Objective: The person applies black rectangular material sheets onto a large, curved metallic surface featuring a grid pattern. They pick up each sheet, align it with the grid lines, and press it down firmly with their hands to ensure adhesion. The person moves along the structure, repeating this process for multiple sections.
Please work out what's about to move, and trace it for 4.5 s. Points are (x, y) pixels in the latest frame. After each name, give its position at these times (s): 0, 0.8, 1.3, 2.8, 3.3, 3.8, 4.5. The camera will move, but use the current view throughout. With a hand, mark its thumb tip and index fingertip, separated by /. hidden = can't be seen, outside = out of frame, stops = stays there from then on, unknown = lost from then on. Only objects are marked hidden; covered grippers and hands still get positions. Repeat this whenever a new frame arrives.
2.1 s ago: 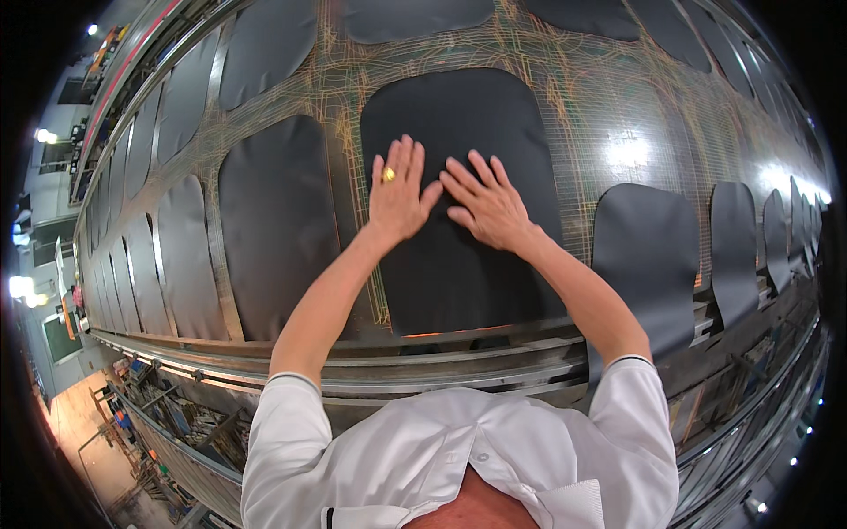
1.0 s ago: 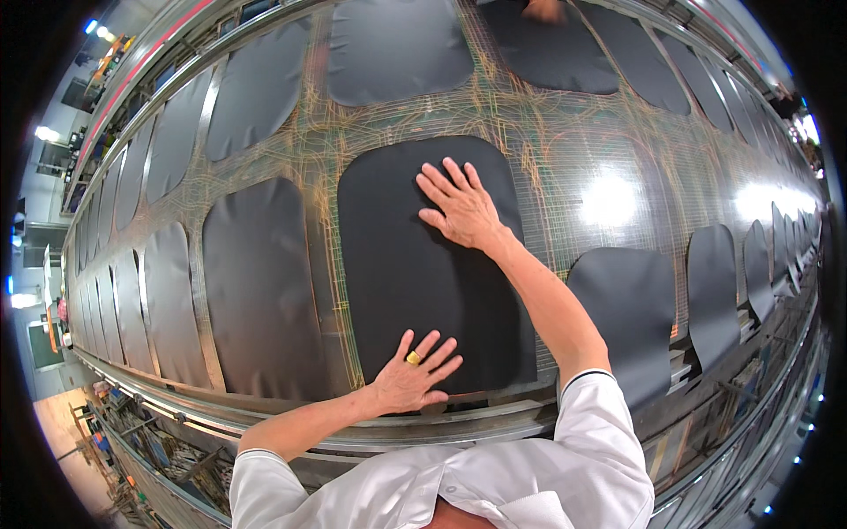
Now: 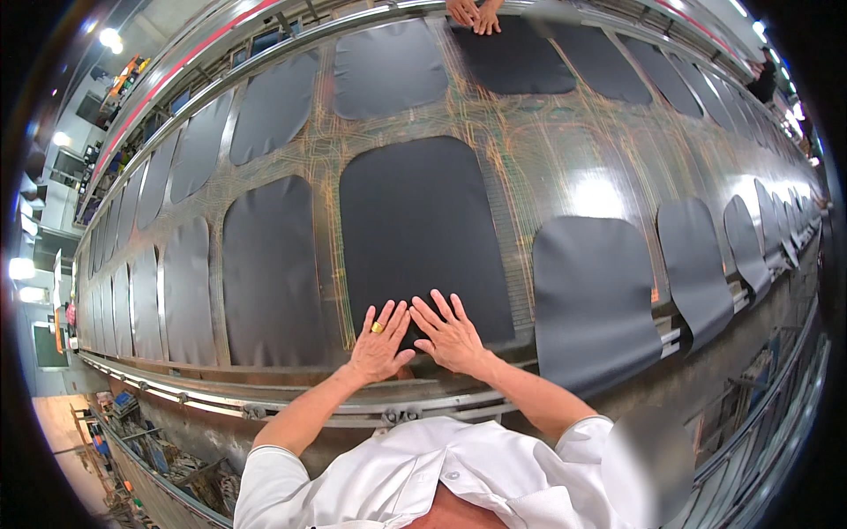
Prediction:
black rounded rectangular sheet: (594, 299) (594, 299) (589, 308) (590, 20) (562, 137) (558, 202) (558, 216)
left hand: (413, 352)/(406, 312) (453, 395)/(447, 383) (536, 383)/(527, 388) unknown
right hand: (419, 343)/(415, 310) (653, 361)/(654, 354) (657, 362)/(656, 363) unknown

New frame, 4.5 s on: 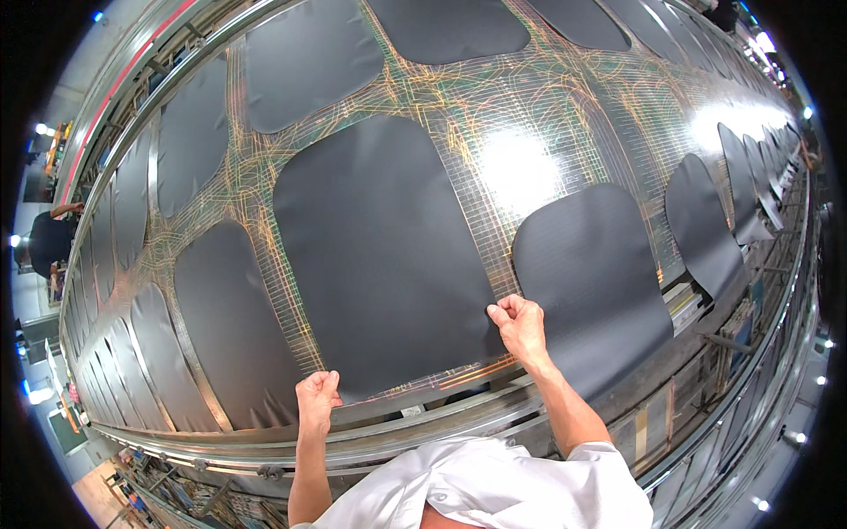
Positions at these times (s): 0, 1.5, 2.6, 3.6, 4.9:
black rounded rectangular sheet: (381, 258) (399, 264) (400, 265) (395, 270) (386, 267)
left hand: (335, 372)/(337, 380) (351, 390)/(352, 398) (354, 397)/(352, 406) (352, 397)/(348, 405) (338, 390)/(337, 398)
right hand: (492, 305)/(497, 312) (507, 329)/(516, 337) (509, 334)/(519, 341) (505, 333)/(515, 341) (498, 329)/(507, 340)

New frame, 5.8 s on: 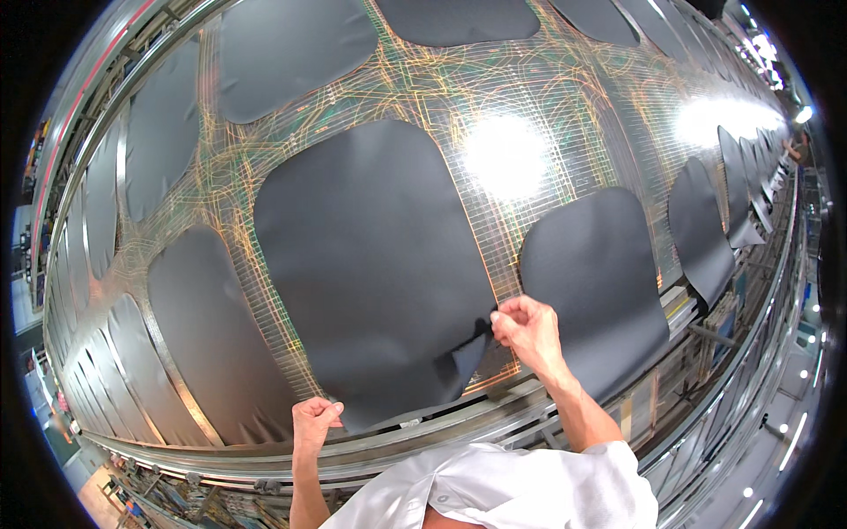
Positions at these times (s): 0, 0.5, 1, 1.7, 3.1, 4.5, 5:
black rounded rectangular sheet: (369, 270) (376, 272) (373, 274) (372, 275) (380, 275) (385, 269) (388, 267)
right hand: (495, 315)/(501, 317) (500, 336)/(507, 328) (486, 344)/(489, 333) (477, 347)/(489, 328) (471, 225)/(482, 229) (503, 336)/(513, 344) (507, 341)/(519, 347)

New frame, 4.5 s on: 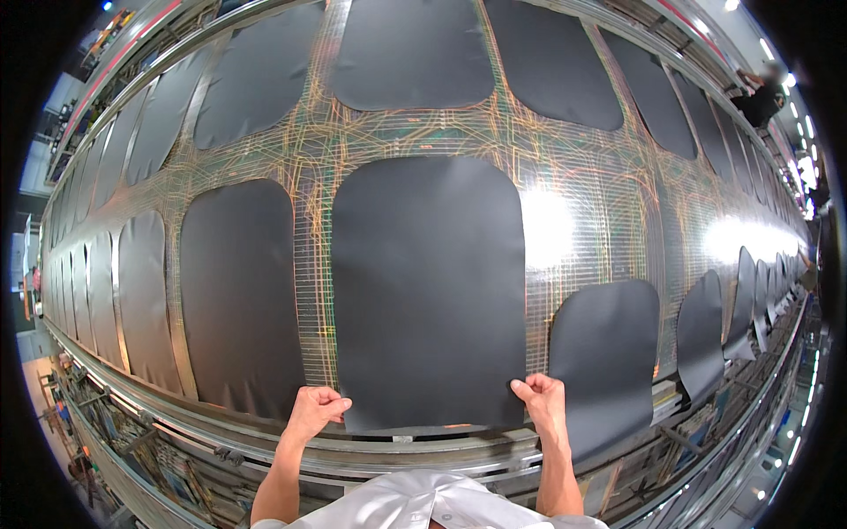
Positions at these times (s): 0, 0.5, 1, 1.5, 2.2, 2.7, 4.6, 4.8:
left hand: (348, 401)/(344, 406) (351, 405)/(347, 411) (352, 408)/(346, 414) (352, 409)/(347, 416) (356, 408)/(351, 415) (351, 394)/(348, 398) (338, 388)/(336, 390) (340, 392)/(338, 397)

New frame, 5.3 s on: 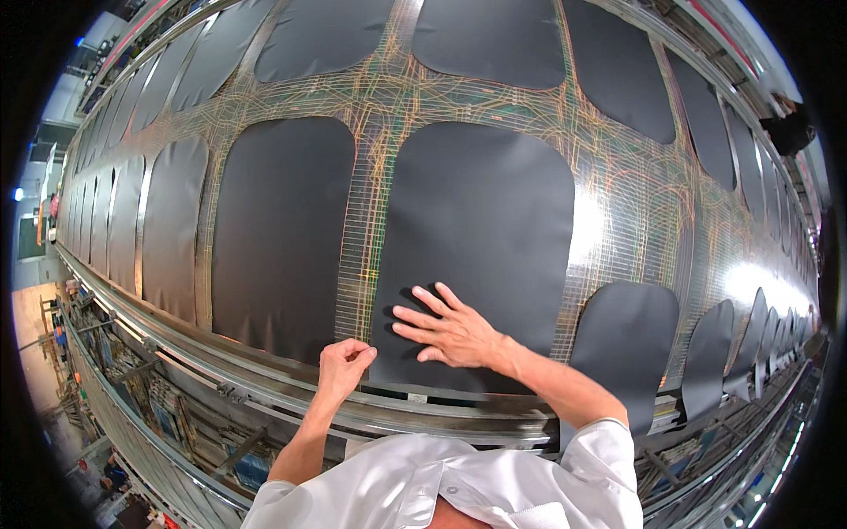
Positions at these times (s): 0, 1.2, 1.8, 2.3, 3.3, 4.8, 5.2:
left hand: (372, 350)/(369, 352) (372, 356)/(369, 357) (373, 358)/(370, 356) (501, 334)/(523, 295) (465, 252)/(464, 207) (482, 257)/(477, 212) (480, 254)/(474, 211)
right hand: (420, 359)/(399, 322) (435, 192)/(425, 157) (504, 165)/(513, 128) (475, 182)/(467, 149) (543, 173)/(551, 151) (559, 213)/(565, 215) (559, 211)/(561, 212)

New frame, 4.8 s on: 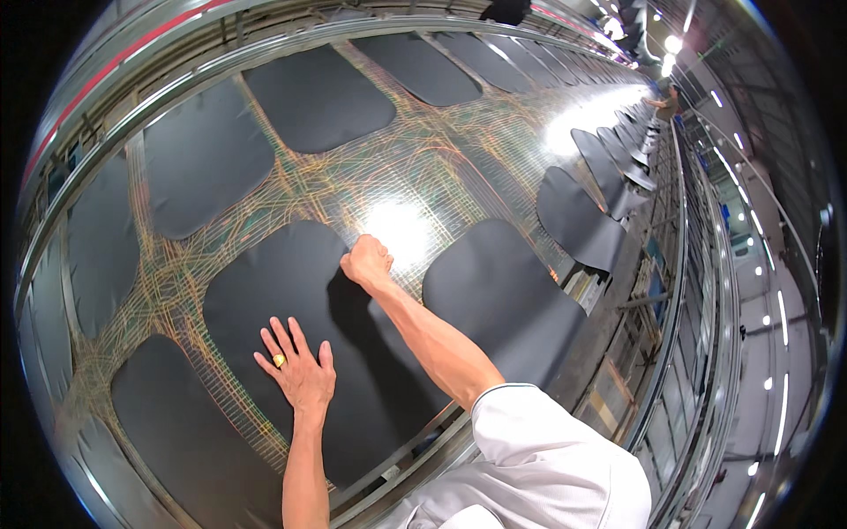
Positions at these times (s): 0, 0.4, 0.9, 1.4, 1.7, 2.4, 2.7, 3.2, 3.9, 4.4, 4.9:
black rounded rectangular sheet: (324, 344) (316, 352) (317, 354) (313, 354) (318, 354) (315, 353) (305, 359) (312, 349) stops
right hand: (348, 260)/(356, 256) (347, 259)/(350, 256) (385, 267)/(383, 262) (358, 273)/(367, 262) (359, 260)/(362, 260) (322, 239)/(335, 233) (314, 258)/(320, 253) (315, 240)/(318, 228) (304, 239)/(307, 231) (302, 237)/(306, 230) (303, 315)/(282, 291)

